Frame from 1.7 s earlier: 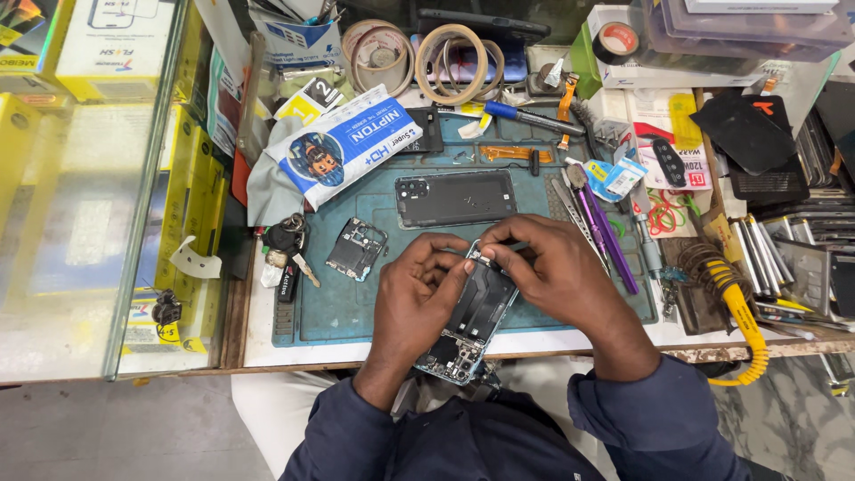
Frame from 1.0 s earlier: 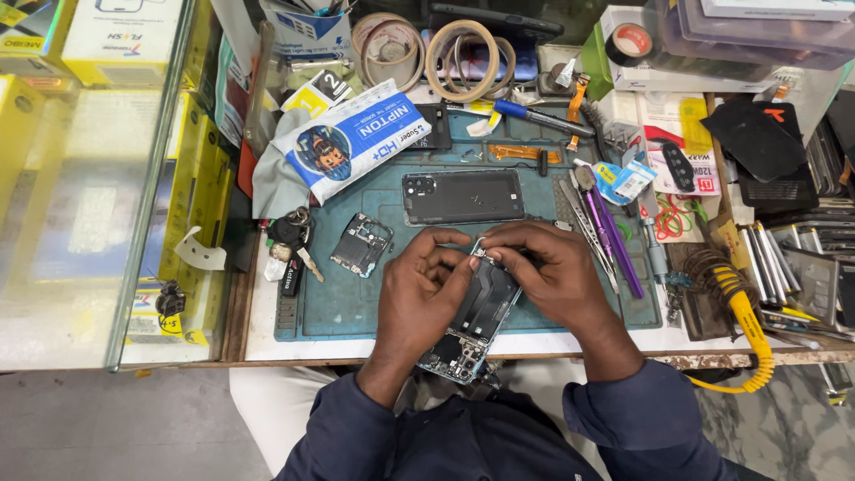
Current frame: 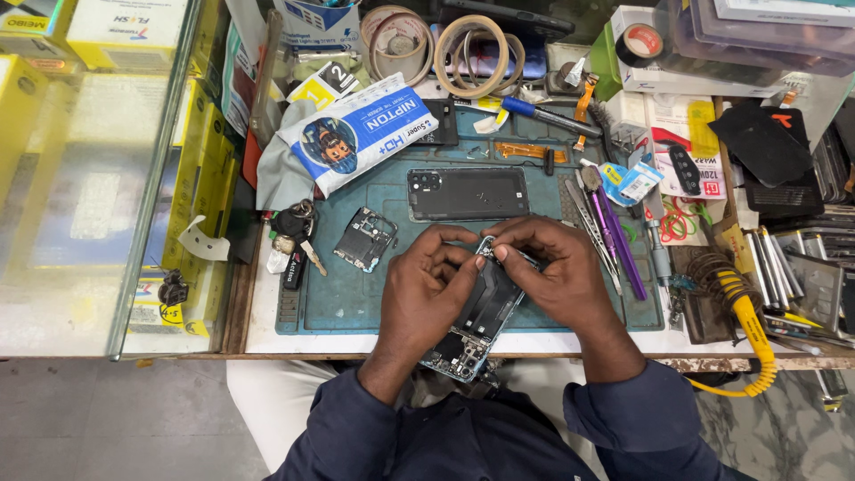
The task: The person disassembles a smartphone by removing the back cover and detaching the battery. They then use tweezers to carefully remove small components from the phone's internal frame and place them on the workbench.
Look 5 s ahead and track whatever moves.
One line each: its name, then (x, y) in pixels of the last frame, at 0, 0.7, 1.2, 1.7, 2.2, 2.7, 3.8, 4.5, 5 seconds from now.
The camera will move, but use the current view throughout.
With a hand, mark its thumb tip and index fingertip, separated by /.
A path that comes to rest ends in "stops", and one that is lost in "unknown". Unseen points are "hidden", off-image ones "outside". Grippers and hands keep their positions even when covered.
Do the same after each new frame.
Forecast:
right hand: (500, 252)/(497, 245) (496, 255)/(494, 240) (497, 250)/(508, 224) (502, 250)/(497, 231) stops

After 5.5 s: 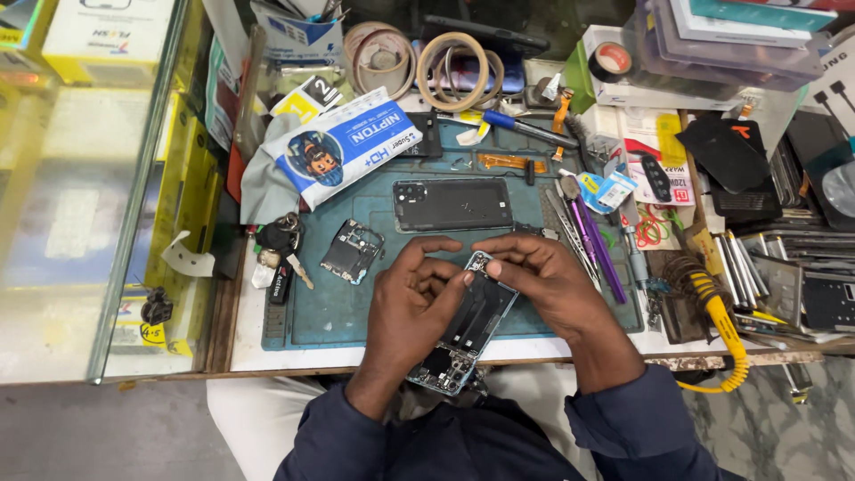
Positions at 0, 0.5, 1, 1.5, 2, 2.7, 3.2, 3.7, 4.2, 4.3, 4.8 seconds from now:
left hand: (467, 279)/(458, 248) (468, 280)/(459, 251) (463, 279)/(456, 248) (453, 272)/(446, 244) (451, 270)/(442, 242) (451, 272)/(439, 240) (452, 275)/(438, 240) (454, 278)/(440, 241) (455, 279)/(441, 242) (456, 277)/(442, 241) (464, 279)/(450, 243)
right hand: (491, 269)/(478, 251) (486, 268)/(475, 253) (486, 268)/(482, 242) (480, 267)/(478, 253) (478, 263)/(475, 249) (476, 261)/(478, 230) (481, 259)/(473, 240) (481, 262)/(477, 253) stops

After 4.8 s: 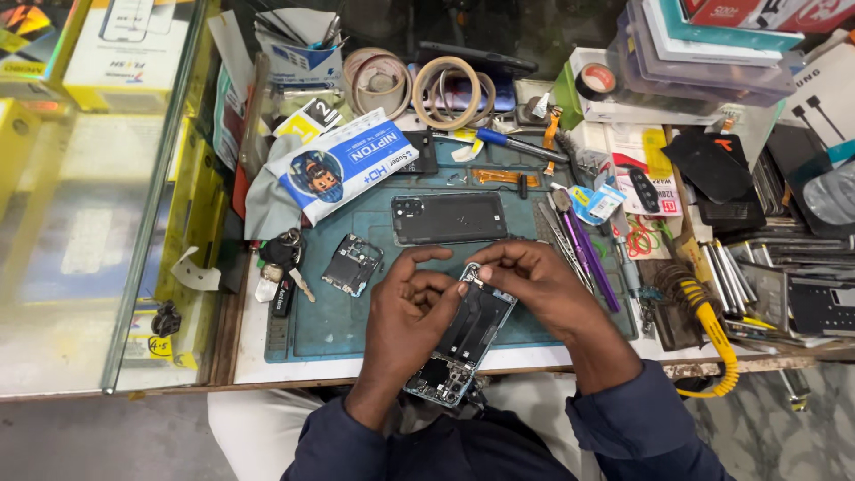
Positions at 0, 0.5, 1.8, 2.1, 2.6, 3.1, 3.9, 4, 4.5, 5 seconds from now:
opened smartphone frame with exposed circuitry: (461, 335) (462, 337) (479, 343) (476, 346) (475, 350) (484, 359) (488, 358) (489, 357) (495, 353) (502, 353)
left hand: (463, 288)/(450, 254) (465, 288)/(454, 252) (462, 287)/(473, 294) (462, 294)/(474, 290) (462, 305)/(471, 299) (469, 322)/(465, 319) (469, 319)/(464, 318) (467, 317)/(470, 314) (467, 316)/(466, 314) (479, 316)/(482, 308)
right hand: (481, 274)/(471, 266) (484, 275)/(475, 268) (500, 286)/(491, 275) (494, 285)/(484, 275) (492, 300)/(483, 289) (495, 315)/(489, 298) (495, 319)/(489, 300) (494, 318)/(490, 299) (497, 325)/(494, 301) (508, 321)/(504, 295)

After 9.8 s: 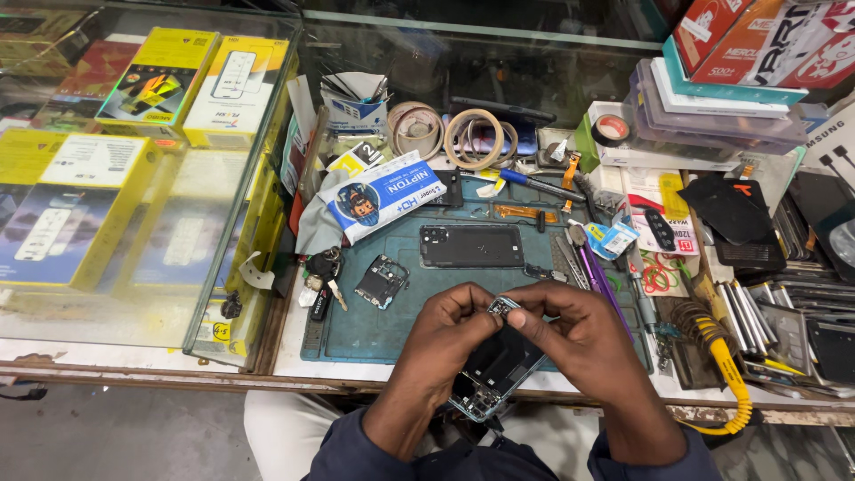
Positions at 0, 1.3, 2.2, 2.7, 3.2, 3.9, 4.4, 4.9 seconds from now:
right hand: (514, 320)/(502, 305) (516, 302)/(505, 297) (512, 309)/(500, 298) (514, 313)/(503, 300) (512, 314)/(500, 302) (517, 304)/(504, 298) stops

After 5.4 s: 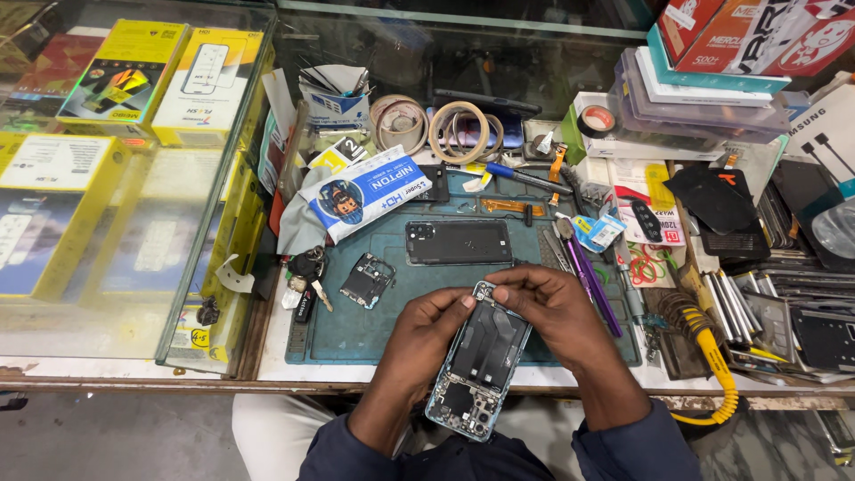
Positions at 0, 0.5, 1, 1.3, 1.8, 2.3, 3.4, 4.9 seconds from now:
opened smartphone frame with exposed circuitry: (478, 361) (493, 344) (470, 315) (463, 309) (463, 307) (457, 307) stops
metal tweezers: (556, 253) (556, 253) (585, 249) (583, 252) (590, 256) (575, 259) (562, 266) (555, 270)
left hand: (470, 299)/(488, 298) (502, 390)/(497, 292) (465, 352)/(489, 281) (459, 344)/(488, 279) (460, 349)/(487, 282) (488, 322)/(493, 274) (492, 292)/(493, 290) (487, 294)/(488, 289)
right hand: (499, 296)/(490, 282) (531, 321)/(523, 298) (575, 285)/(580, 265) (579, 283)/(580, 264) (577, 270)/(585, 268) (545, 292)/(555, 270) (531, 306)/(541, 288) (528, 303)/(539, 286)

